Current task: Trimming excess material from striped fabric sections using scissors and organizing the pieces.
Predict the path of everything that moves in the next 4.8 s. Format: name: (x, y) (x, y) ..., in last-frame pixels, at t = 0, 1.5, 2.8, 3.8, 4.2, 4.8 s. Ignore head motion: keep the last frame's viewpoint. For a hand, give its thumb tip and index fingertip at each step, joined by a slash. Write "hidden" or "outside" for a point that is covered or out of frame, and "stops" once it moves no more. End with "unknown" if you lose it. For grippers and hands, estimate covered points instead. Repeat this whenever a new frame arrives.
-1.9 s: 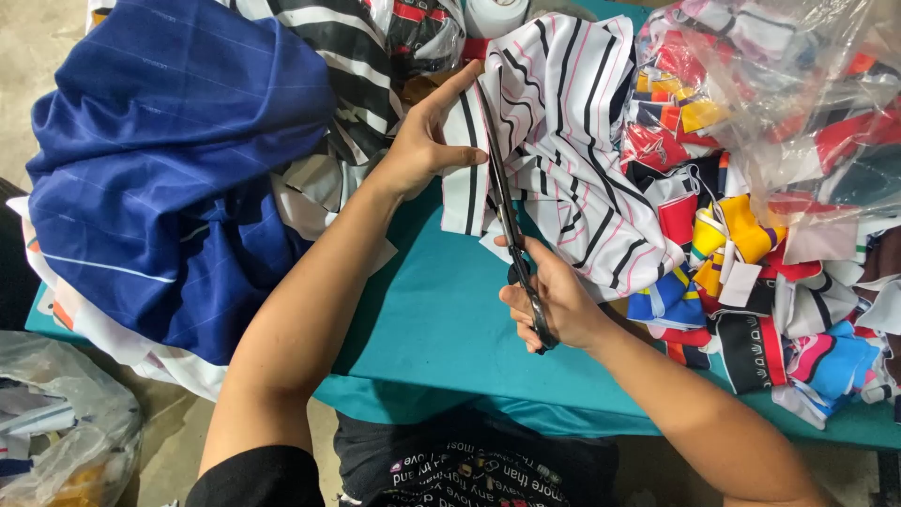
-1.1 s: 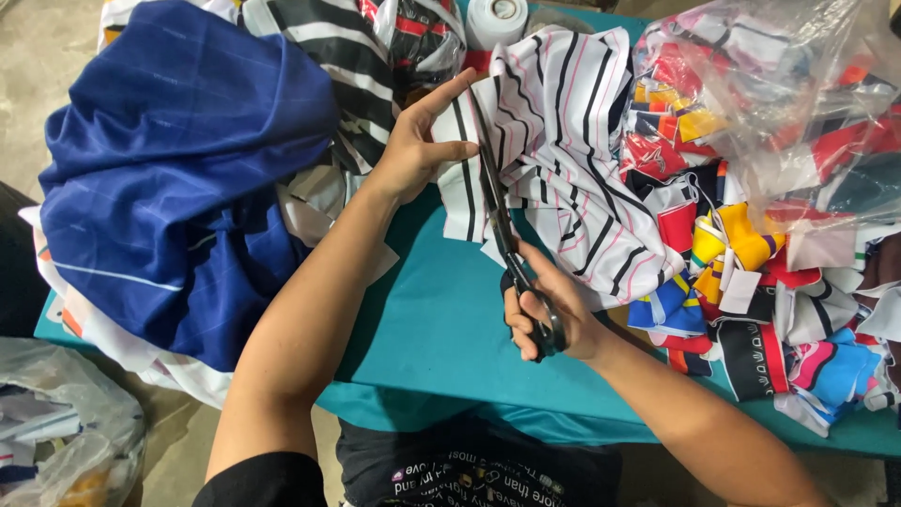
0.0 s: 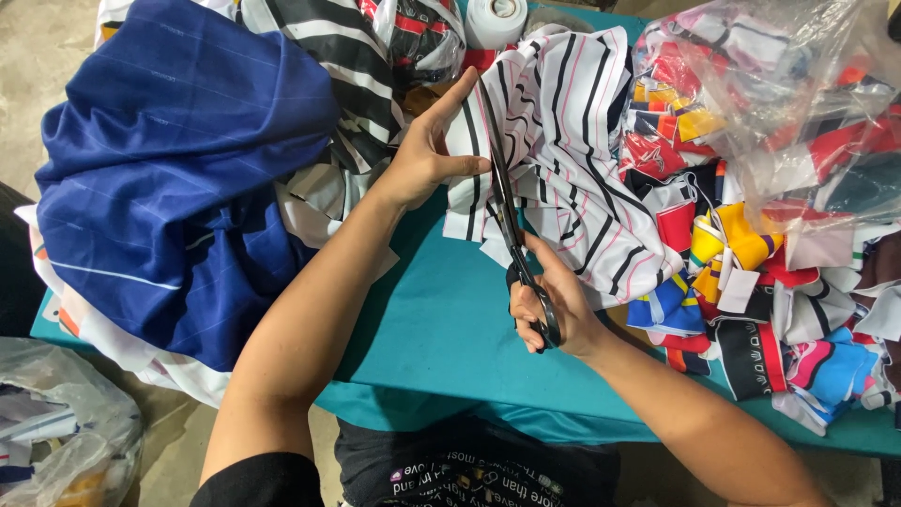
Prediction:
left hand: (485, 167)/(474, 71) (490, 158)/(471, 68) (466, 110)/(475, 114) (465, 109)/(477, 114) (458, 104)/(469, 107) (469, 113)/(477, 113)
right hand: (524, 292)/(509, 231) (521, 295)/(505, 229) (520, 290)/(504, 238) (512, 288)/(504, 234) (502, 292)/(500, 236) (516, 293)/(510, 236)

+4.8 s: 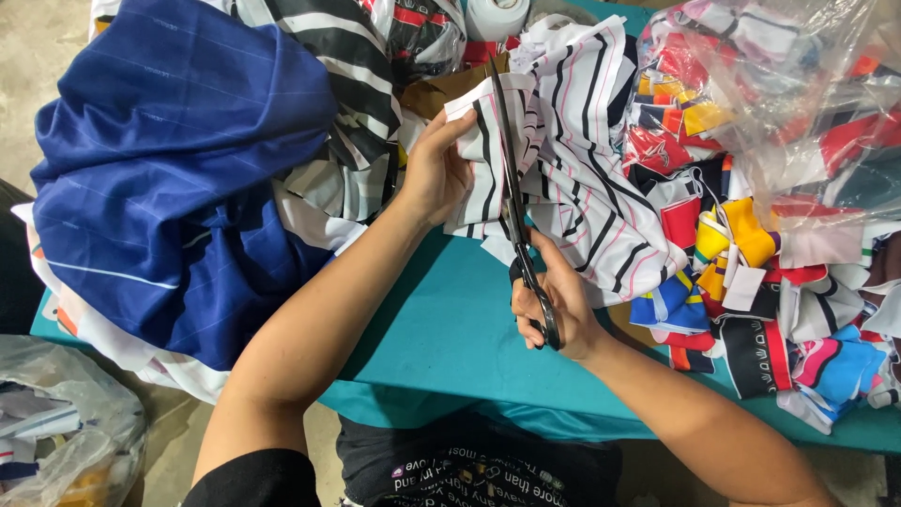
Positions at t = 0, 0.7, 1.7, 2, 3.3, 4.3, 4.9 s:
black scissors: (517, 221) (515, 222) (517, 219) (518, 218) (582, 169) (659, 302) (659, 302)
white fabric with black and pink stripes: (580, 166) (580, 166) (582, 164) (583, 164) (596, 135) stops
white strip with black stripe: (480, 162) (481, 166) (482, 173) (482, 173) (501, 217) (547, 229) (519, 230)
left hand: (472, 111)/(480, 111) (474, 108)/(483, 111) (480, 118)/(482, 121) (481, 119)/(483, 123) (511, 201)/(515, 181) (586, 186)/(601, 173) (515, 158)/(515, 161)
right hand: (520, 293)/(514, 235) (509, 292)/(511, 235) (517, 286)/(510, 233) (515, 286)/(512, 232) (570, 238)/(591, 191) (602, 236)/(590, 136) (684, 267)/(685, 242)

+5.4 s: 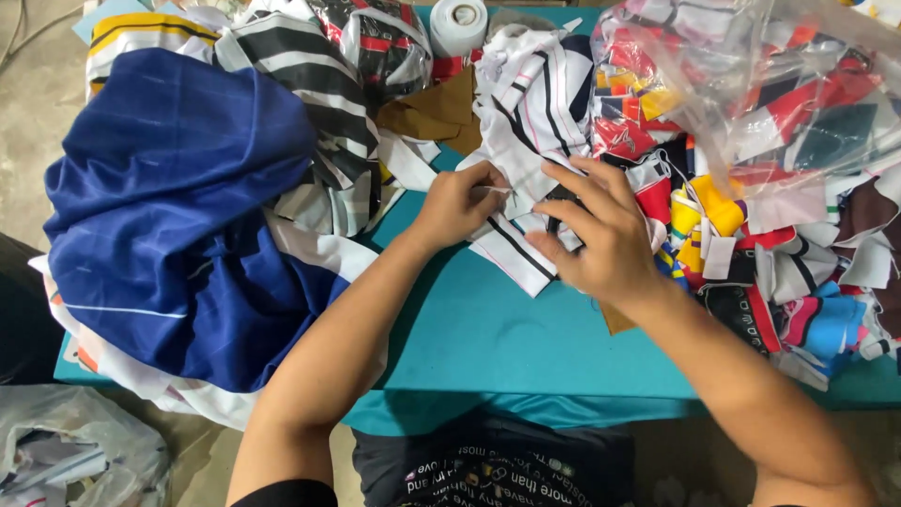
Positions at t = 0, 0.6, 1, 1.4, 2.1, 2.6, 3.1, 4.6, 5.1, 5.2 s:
white strip with black stripe: (507, 239) (521, 231) (504, 207) (534, 218) (548, 186) (551, 188) (535, 200) stops
left hand: (500, 195)/(503, 188) (521, 200)/(523, 206) (458, 153)/(455, 149) (522, 206)/(542, 203) (525, 211)/(531, 206) (534, 198)/(530, 229) (530, 203)/(524, 204) (518, 193)/(511, 194) stops
right hand: (524, 226)/(540, 210) (524, 229)/(506, 181) (532, 236)/(518, 231) (541, 206)/(525, 203) (569, 177)/(552, 173) (558, 183)/(542, 171) (529, 212)/(516, 207) (517, 210)/(517, 203) stops

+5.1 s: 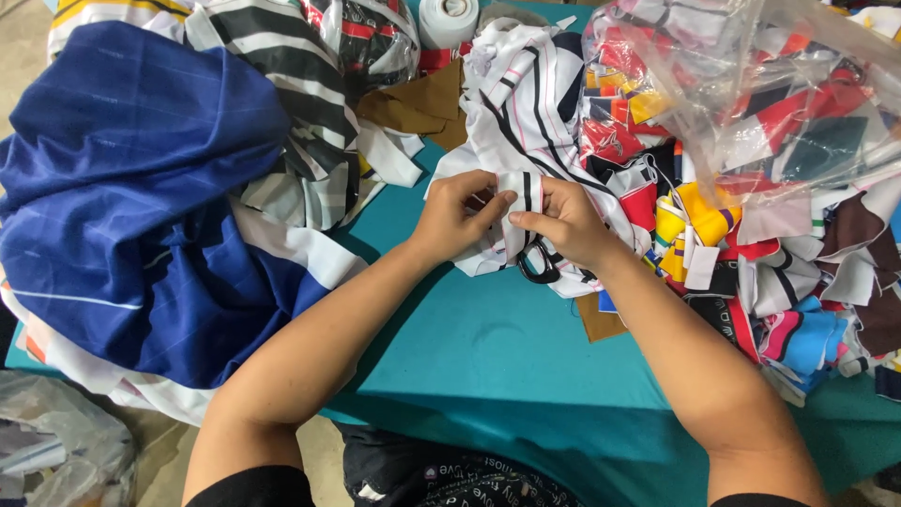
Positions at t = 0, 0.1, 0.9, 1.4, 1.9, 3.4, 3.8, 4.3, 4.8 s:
white strip with black stripe: (518, 200) (519, 201) (525, 178) (520, 210) (541, 195) (506, 198) (508, 191) (513, 197) (519, 213)
left hand: (510, 194)/(502, 195) (511, 195)/(503, 195) (517, 207)/(512, 217) (536, 235)/(530, 165) (518, 216)/(525, 215) (533, 234)/(533, 165) (481, 161)/(488, 139) (500, 175)/(474, 194) (519, 207)/(510, 199)
right hand: (506, 213)/(507, 206) (506, 214)/(507, 208) (562, 176)/(554, 115) (543, 213)/(519, 167) (570, 172)/(562, 145) (506, 239)/(494, 237) (529, 212)/(528, 216) (531, 191)/(524, 200) (517, 201)/(521, 210)

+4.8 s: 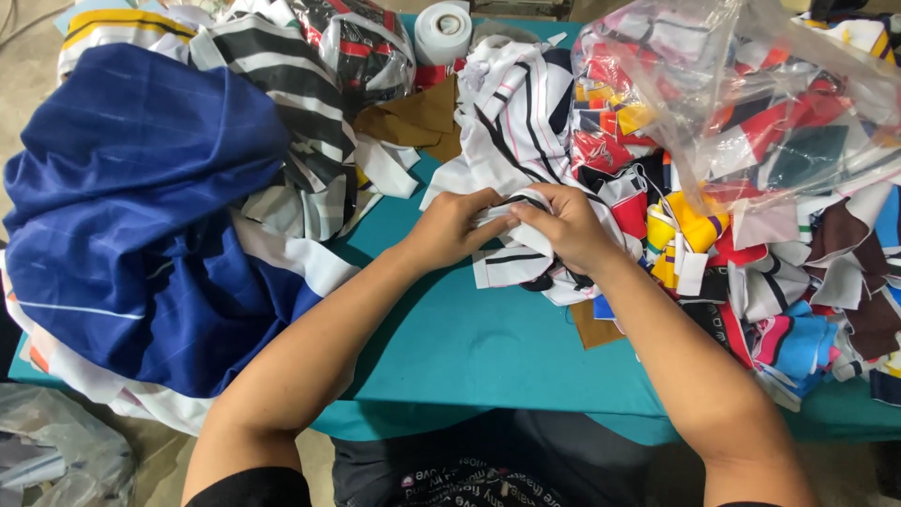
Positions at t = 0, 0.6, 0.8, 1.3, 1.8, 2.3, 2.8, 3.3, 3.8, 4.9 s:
left hand: (512, 217)/(503, 209) (510, 216)/(498, 218) (512, 216)/(499, 219) (508, 222)/(506, 207) (497, 192)/(492, 208) (499, 194)/(492, 210) (503, 199)/(495, 209) (475, 184)/(481, 186) (507, 229)/(528, 188) (506, 214)/(514, 205)
right hand: (510, 210)/(513, 220) (509, 200)/(509, 213) (509, 202)/(512, 215) (515, 200)/(514, 212) (519, 215)/(519, 207) (525, 214)/(524, 202) (513, 208)/(510, 197) (512, 214)/(511, 199) (506, 214)/(503, 207) (510, 209)/(507, 209)

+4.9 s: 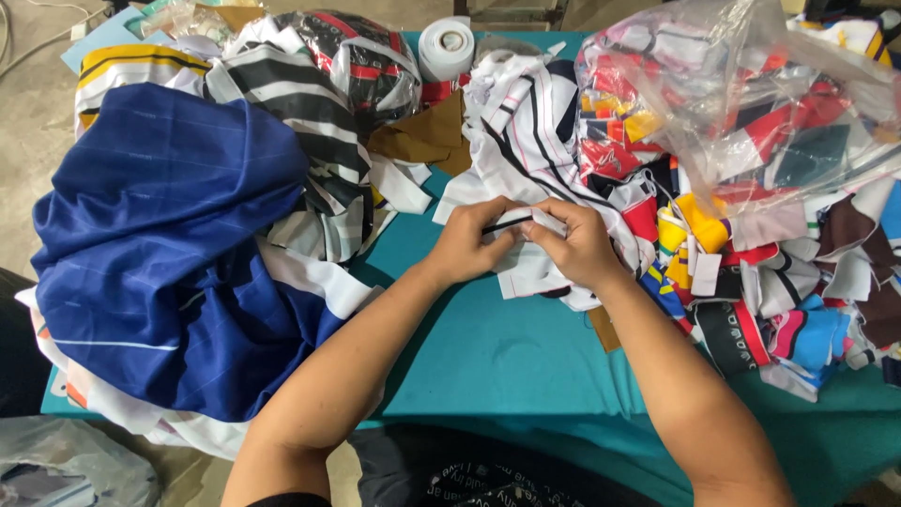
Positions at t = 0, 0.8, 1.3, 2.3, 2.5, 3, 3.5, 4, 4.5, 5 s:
black scissors: hidden hidden hidden (561, 239) (561, 239) (555, 244) (549, 249) (540, 193) stops
white strip with black stripe: (524, 239) (524, 239) (522, 239) (505, 254) (513, 268) (508, 270) (499, 257) (493, 260) (515, 258) (470, 229)
left hand: (518, 227)/(525, 218) (526, 239)/(511, 237) (526, 236)/(509, 237) (505, 234)/(502, 235) (502, 251)/(493, 245) (532, 239)/(524, 242) (504, 222)/(507, 213) (499, 225)/(501, 207) (511, 236)/(520, 228) (455, 182)/(461, 174)
right hand: (522, 223)/(518, 222) (524, 220)/(516, 223) (524, 216)/(517, 220) (570, 273)/(589, 252) (542, 236)/(537, 177) (510, 241)/(498, 198) (555, 252)/(546, 213) (572, 226)/(550, 225) (506, 254)/(494, 225) (520, 240)/(514, 230)

